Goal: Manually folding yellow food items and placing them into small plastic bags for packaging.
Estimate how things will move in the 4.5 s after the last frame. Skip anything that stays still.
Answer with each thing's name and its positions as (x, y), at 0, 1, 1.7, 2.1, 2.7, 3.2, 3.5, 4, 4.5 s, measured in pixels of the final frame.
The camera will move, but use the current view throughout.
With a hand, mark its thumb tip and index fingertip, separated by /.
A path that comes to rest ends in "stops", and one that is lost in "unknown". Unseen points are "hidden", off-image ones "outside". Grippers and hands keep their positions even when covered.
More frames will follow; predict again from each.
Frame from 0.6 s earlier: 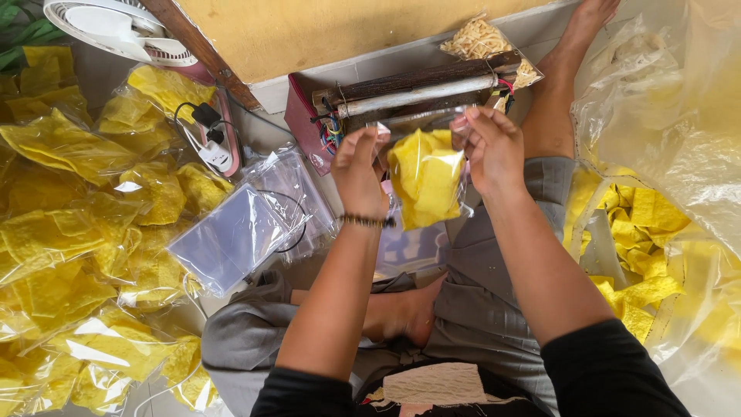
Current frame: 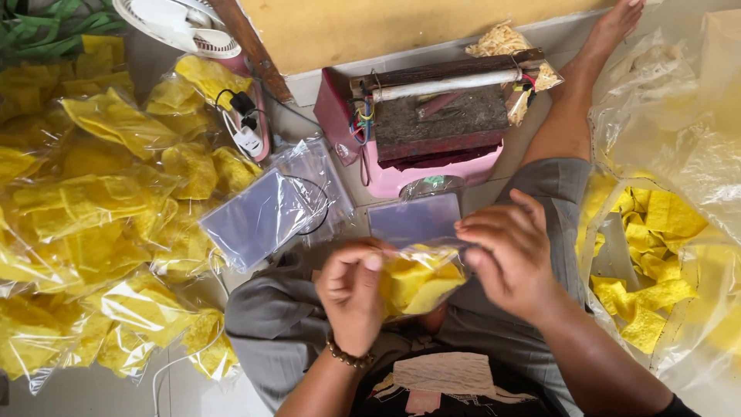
clear bag filled with yellow crackers: (419, 279) (446, 375) outside hidden hidden hidden hidden hidden hidden
small empty clear plastic bag: (415, 222) (415, 222) (415, 222) (415, 222) (415, 222) (415, 222) (415, 222) (406, 229) (394, 242)
pinkish patterned rag: hidden hidden hidden hidden (606, 364) (606, 312) (605, 358) (595, 355) (619, 368)
left hand: (381, 259)/(384, 259) (438, 388)/(398, 277) outside/(365, 413) (71, 288)/(83, 249) (402, 249)/(391, 225) (403, 257)/(397, 233) (403, 253)/(395, 221) (397, 247)/(393, 224) (384, 252)/(358, 225)
right hand: (469, 248)/(458, 241) (552, 374)/(533, 358) (454, 394)/(437, 330) (502, 306)/(498, 258) outside/(585, 367) (597, 323)/(606, 329) (586, 380)/(616, 345) (587, 336)/(574, 330) (649, 277)/(650, 270)

